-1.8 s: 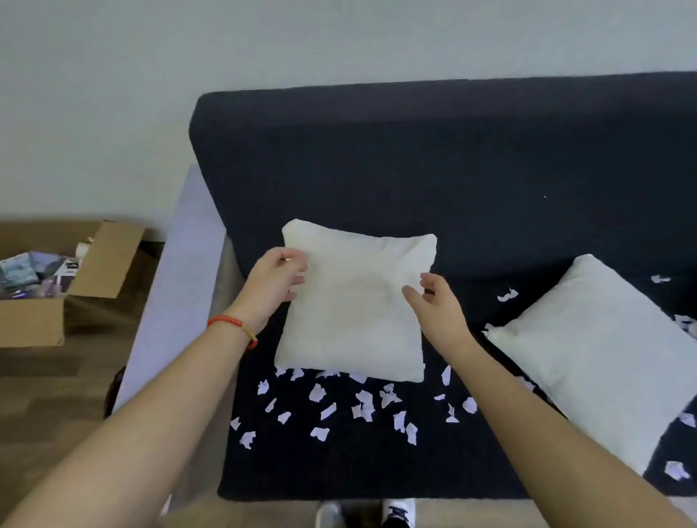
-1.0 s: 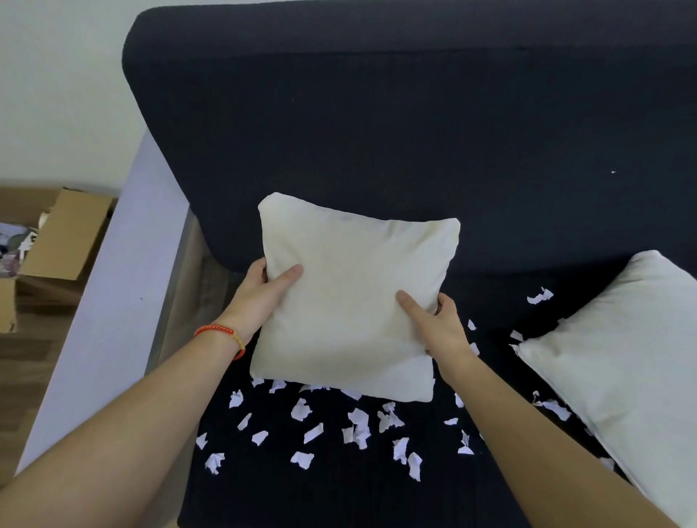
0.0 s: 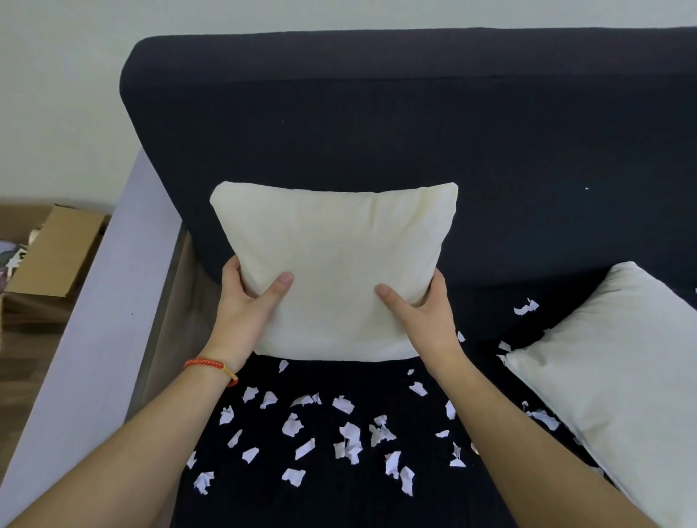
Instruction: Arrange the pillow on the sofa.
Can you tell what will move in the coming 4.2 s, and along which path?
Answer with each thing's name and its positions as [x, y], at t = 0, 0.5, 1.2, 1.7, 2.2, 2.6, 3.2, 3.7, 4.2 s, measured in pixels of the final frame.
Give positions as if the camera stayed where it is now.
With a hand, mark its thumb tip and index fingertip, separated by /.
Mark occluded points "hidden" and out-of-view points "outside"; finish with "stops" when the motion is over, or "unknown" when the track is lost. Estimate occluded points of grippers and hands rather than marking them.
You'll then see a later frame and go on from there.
left hand: [291, 274]/[253, 252] [296, 276]/[259, 253] [290, 280]/[255, 263] [270, 286]/[237, 270] outside unknown
right hand: [378, 285]/[414, 259] [377, 290]/[414, 262] [378, 290]/[414, 270] [387, 305]/[413, 295] [454, 25]/[501, 44] unknown

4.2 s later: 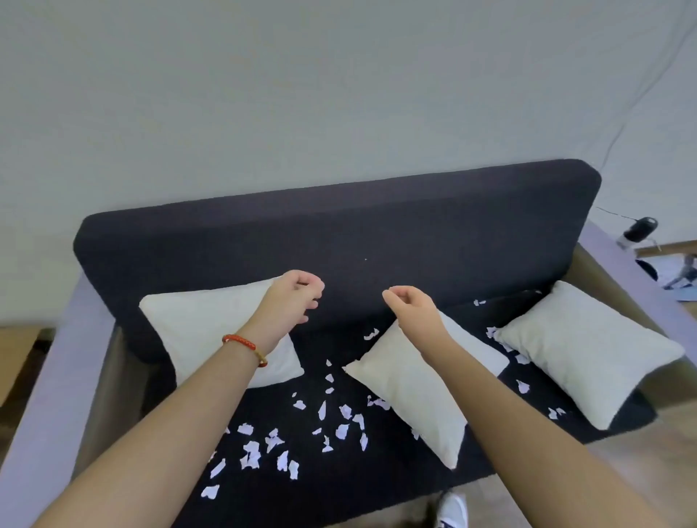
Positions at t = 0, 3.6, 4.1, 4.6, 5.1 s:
white square pillow: [419, 381] hidden [280, 303] [274, 287] [272, 278]

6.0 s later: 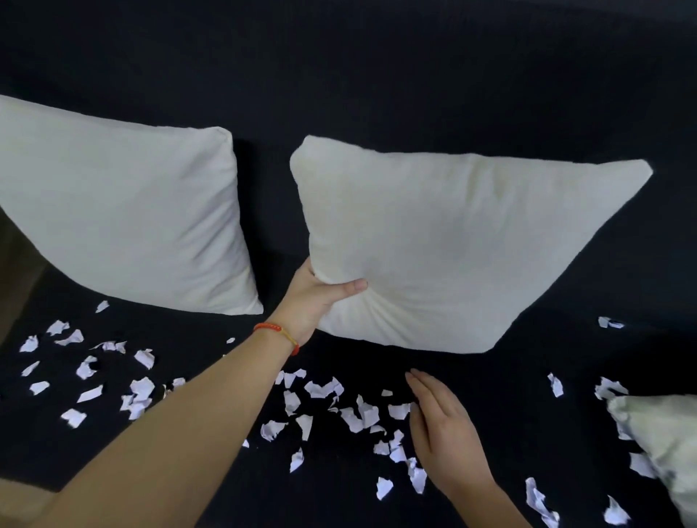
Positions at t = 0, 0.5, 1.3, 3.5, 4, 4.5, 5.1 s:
white square pillow: [136, 212] [136, 212] [136, 212] hidden hidden [22, 180] [36, 184]
white square pillow: [441, 245] [430, 270] [426, 277] [414, 289] stops
left hand: [365, 291]/[350, 257] [349, 300]/[340, 265] [351, 248]/[328, 213] unknown
right hand: [418, 406]/[409, 376] [392, 377]/[390, 359] [497, 316]/[527, 285] unknown

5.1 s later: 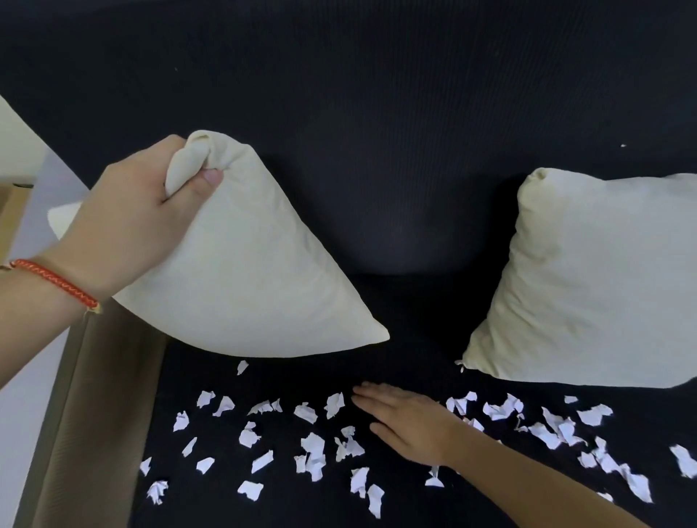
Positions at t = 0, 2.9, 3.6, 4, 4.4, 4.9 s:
white square pillow: [234, 259] [319, 244] [294, 264] [278, 266] [246, 248] [246, 248]
left hand: [213, 166]/[202, 182] [240, 215]/[249, 171] [225, 241]/[251, 188] [246, 262]/[287, 154] [442, 254]/[468, 190] [564, 274]/[589, 246]
right hand: [373, 422]/[355, 393] [211, 354]/[217, 323] [230, 437]/[227, 406] [377, 391]/[377, 370] [436, 401]/[445, 384] [464, 413]/[462, 382]

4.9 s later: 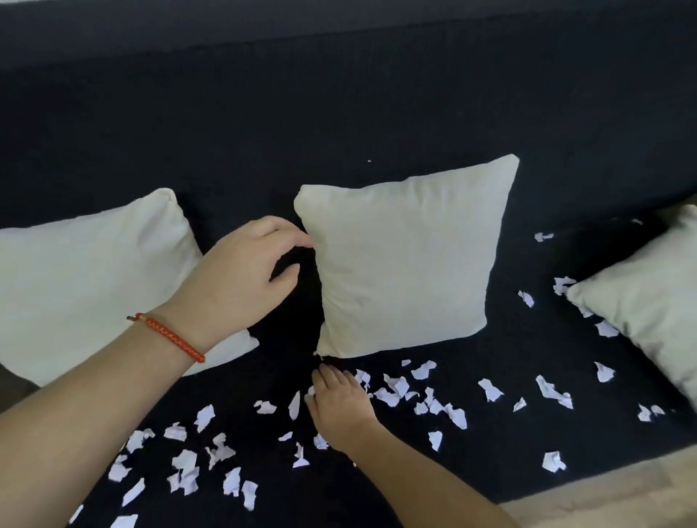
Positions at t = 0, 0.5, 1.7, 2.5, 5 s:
white square pillow: [653, 305] [653, 305] [653, 305] [696, 319] [541, 218]
left hand: [295, 264]/[313, 240] [496, 251]/[511, 241] [688, 292]/[630, 292] outside/[675, 282] [644, 205]/[562, 176]
right hand: [308, 393]/[317, 368] [475, 380]/[464, 358] outside outside unknown

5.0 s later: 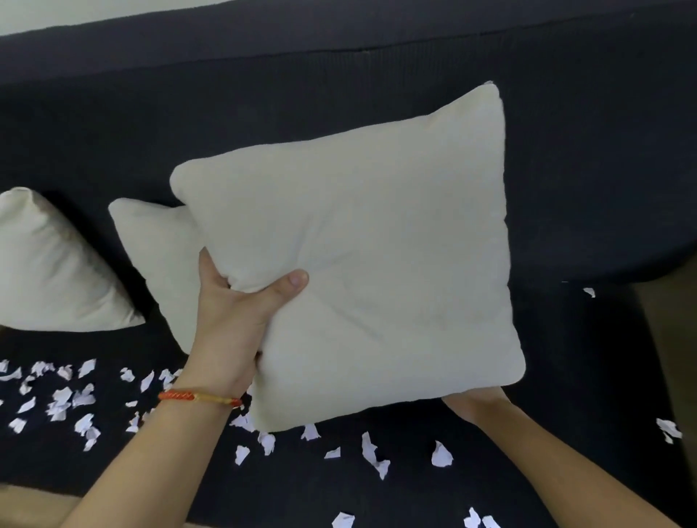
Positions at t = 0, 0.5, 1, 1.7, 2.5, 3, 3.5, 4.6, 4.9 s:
white square pillow: [370, 267] [377, 246] [369, 247] [430, 232] [486, 205] [514, 245] [489, 267] [570, 262] [561, 271]
left hand: [312, 282]/[251, 233] [316, 262]/[253, 214] [303, 261]/[248, 211] [369, 239]/[311, 184] [430, 227]/[368, 167] [481, 272]/[430, 216] [454, 289]/[439, 243] [513, 302]/[492, 255] [502, 302]/[479, 261]

